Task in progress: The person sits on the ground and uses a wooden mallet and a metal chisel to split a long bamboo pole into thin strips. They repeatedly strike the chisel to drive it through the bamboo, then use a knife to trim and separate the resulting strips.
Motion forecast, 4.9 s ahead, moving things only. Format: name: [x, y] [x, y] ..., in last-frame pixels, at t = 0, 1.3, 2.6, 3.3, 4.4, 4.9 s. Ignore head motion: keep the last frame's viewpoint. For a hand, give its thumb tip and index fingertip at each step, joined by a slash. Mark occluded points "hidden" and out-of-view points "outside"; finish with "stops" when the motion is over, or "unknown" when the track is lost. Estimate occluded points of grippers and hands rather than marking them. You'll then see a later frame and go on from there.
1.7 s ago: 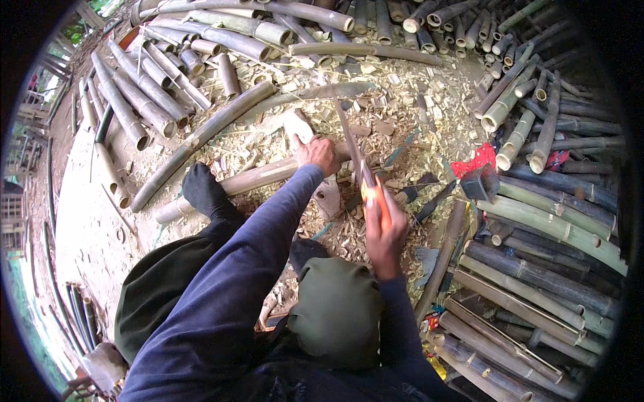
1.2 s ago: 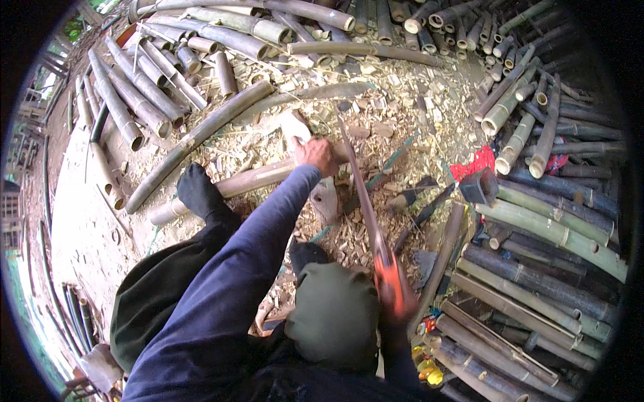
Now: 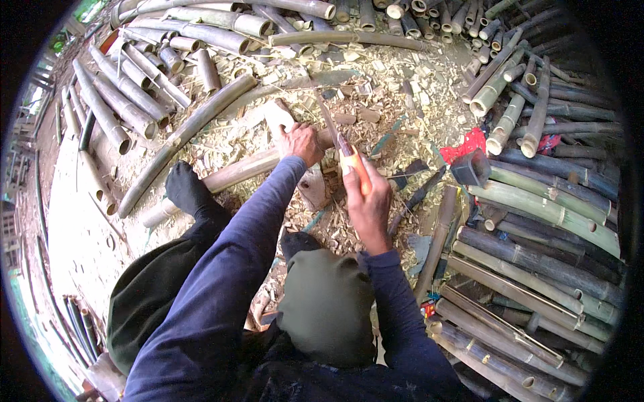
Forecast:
hand saw with orange handle: [342, 146] [417, 239] [383, 191] [366, 159] [373, 206] [369, 174]
brown bamboo pole: [241, 171] [268, 11] [252, 172] stops
left hand: [321, 156]/[313, 144] [234, 89]/[228, 66] [340, 156]/[326, 139] [345, 143]/[327, 139] [330, 162]/[324, 145] [334, 160]/[324, 142]
right hand: [351, 168]/[353, 161] [453, 273]/[444, 271] [406, 247]/[402, 228] [372, 189]/[374, 175] [379, 232]/[380, 216] [376, 207]/[379, 191]

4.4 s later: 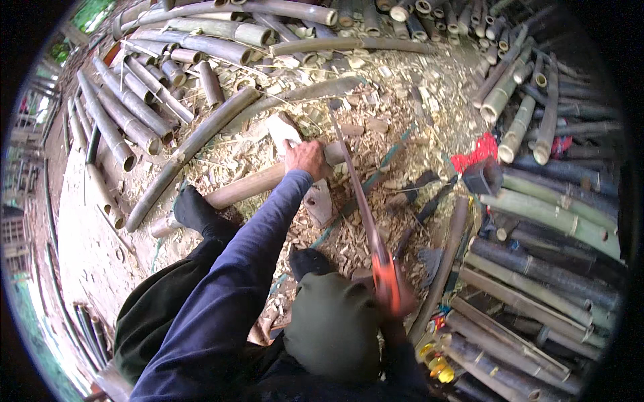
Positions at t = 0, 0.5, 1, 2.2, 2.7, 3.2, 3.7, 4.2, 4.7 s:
hand saw with orange handle: [370, 226] [365, 190] [355, 167] [393, 194] [430, 253] [426, 217] stops
brown bamboo pole: [250, 186] [249, 186] [247, 184] [247, 182] [245, 179] [245, 179] [247, 186] [155, 209] [234, 190]
pale wooden support block with a hole: [311, 181] [311, 181] [311, 181] [311, 181] [311, 181] [311, 181] [311, 181] [300, 166] [300, 152]
metal chisel: hidden hidden hidden hidden hidden hidden hidden [338, 191] [343, 152]
left hand: [328, 173]/[321, 156] [332, 171]/[321, 152] [328, 169]/[320, 150] [328, 172]/[317, 152] [215, 135]/[213, 115] [257, 221]/[263, 221] [225, 184]/[237, 189] [101, 197]/[111, 187] [227, 177]/[232, 178]
right hand: [379, 250]/[380, 232] [375, 224]/[378, 206] [365, 196]/[367, 182] [404, 249]/[413, 220] [391, 298]/[412, 277] [378, 274]/[381, 270] [365, 264]/[364, 260] [327, 214]/[349, 195] [354, 177]/[354, 146]

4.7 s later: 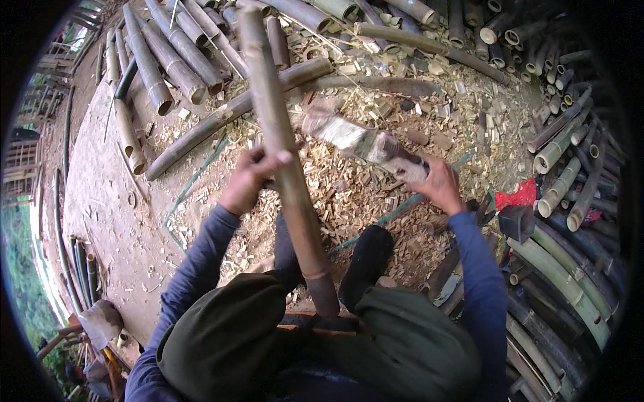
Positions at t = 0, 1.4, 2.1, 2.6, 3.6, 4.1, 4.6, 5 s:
brown bamboo pole: [285, 166] [355, 191] stops
pale wooden support block with a hole: [362, 143] [378, 137] stops
metal chisel: [404, 157] [234, 171] [190, 168] [163, 167] [406, 64] [405, 69] [399, 69] [400, 71]
wooden club mallet: hidden hidden hidden hidden [507, 130] [485, 142] [493, 130] [434, 16]
left hand: [285, 153]/[286, 152] [244, 152]/[244, 156] [165, 183]/[174, 180] [170, 158]/[185, 160] [437, 58]/[436, 68] [443, 66]/[435, 76] [435, 69]/[426, 77] [435, 71]/[422, 78]
right hand: [408, 186]/[417, 154] [410, 208]/[409, 199] [480, 270]/[492, 251] [411, 319]/[421, 310] [485, 182]/[496, 154] [461, 195]/[466, 167] [475, 183]/[484, 159] [473, 59]/[475, 20]

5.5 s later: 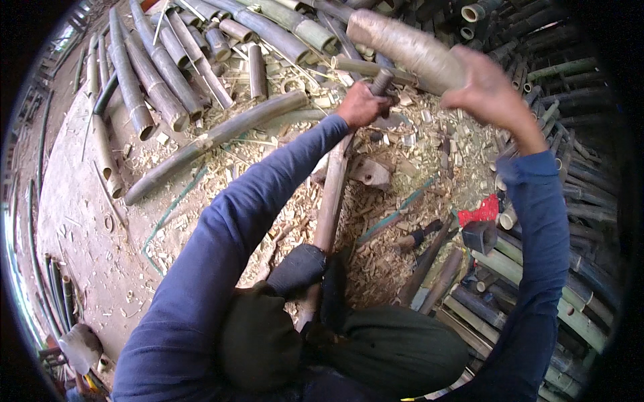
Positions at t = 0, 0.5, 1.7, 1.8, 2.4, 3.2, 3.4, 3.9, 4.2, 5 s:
metal chisel: [368, 106] [364, 103] [390, 125] [392, 125] [383, 118] [381, 123] [382, 121] [385, 127] [394, 132] [387, 114]
wooden club mallet: [415, 55] [415, 69] [467, 189] [467, 190] [451, 114] [458, 116] [461, 118] [453, 128] [481, 144] [478, 160]
left hand: [393, 101]/[389, 105] [389, 101]/[399, 96] [423, 131]/[408, 131] [423, 133]/[410, 133] [391, 128]/[407, 126] [393, 131]/[404, 129] [401, 131]/[409, 130] [409, 133]/[397, 133] [398, 134]/[389, 133] [421, 111]/[420, 120]
right hand: [445, 88]/[452, 49] [429, 118]/[444, 84] [458, 208]/[469, 189] [458, 207]/[468, 189] [453, 135]/[482, 99] [472, 132]/[493, 109] [461, 136]/[478, 106] [451, 148]/[464, 116] [474, 160]/[487, 134] [476, 180]/[492, 157]

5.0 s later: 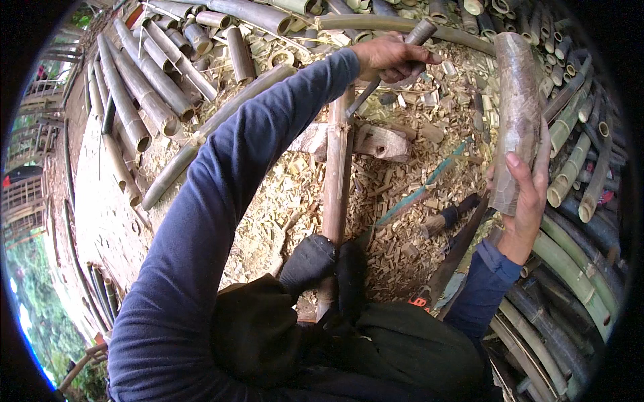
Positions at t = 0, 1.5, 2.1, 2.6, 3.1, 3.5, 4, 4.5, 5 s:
metal chisel: [390, 68] [387, 77] [392, 79] [413, 104] [292, 53] [282, 81] [298, 61] [317, 63] [287, 90]
wooden club mallet: [517, 121] [488, 54] [461, 54] [514, 82] [508, 118] [483, 101] outside [114, 76] [411, 97]
left hand: [432, 58]/[435, 70] [422, 87]/[429, 86] [423, 96]/[427, 91] [422, 110]/[415, 104] [296, 10]/[308, 18] [270, 41]/[281, 52] [319, 27]/[321, 42] [339, 32]/[340, 46] [281, 59]/[279, 71]
right hand: [515, 151]/[536, 117] [488, 88]/[507, 36] [479, 100]/[492, 47] [515, 113]/[532, 82] [508, 145]/[528, 117] [491, 136]/[516, 97] [391, 15]/outside [342, 47]/outside [420, 114]/[432, 99]

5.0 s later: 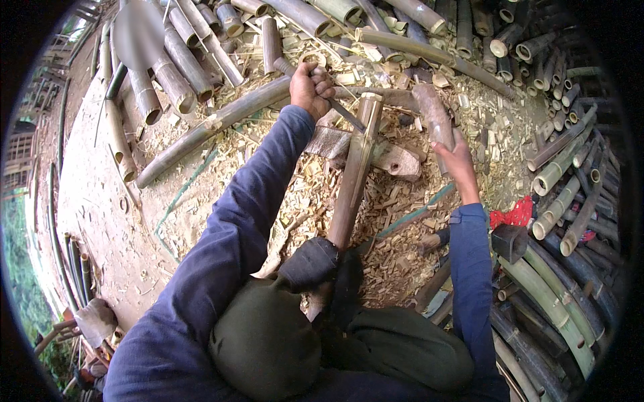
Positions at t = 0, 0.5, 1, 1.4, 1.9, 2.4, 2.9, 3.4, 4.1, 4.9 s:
brown bamboo pole: [348, 199] [346, 202] [342, 216] [341, 222] [346, 207] [354, 173] stops
metal chisel: [319, 93] [314, 98] [234, 170] [230, 176] [235, 164] [239, 162] [253, 114] [312, 93] [378, 86] [431, 99]
wooden club mallet: [436, 126] [428, 150] [428, 150] [428, 150] [428, 150] [428, 150] [424, 137] [461, 149] [403, 24] [527, 166]
left hand: [314, 61]/[311, 72] [305, 64]/[303, 74] [239, 140]/[241, 147] [289, 140]/[275, 128] [237, 175]/[224, 169] [245, 163]/[236, 153] [239, 81]/[252, 85] [295, 51]/[308, 62] [408, 61]/[394, 68] [469, 106]/[452, 108]
right hand: [432, 140]/[444, 128] [366, 104]/[381, 114] [374, 102]/[392, 115] [382, 109]/[397, 120] [332, 230]/[352, 219] [347, 170]/[369, 179] [422, 141]/[446, 137] [463, 151]/[456, 150] [442, 74]/outside [507, 184]/[522, 160]

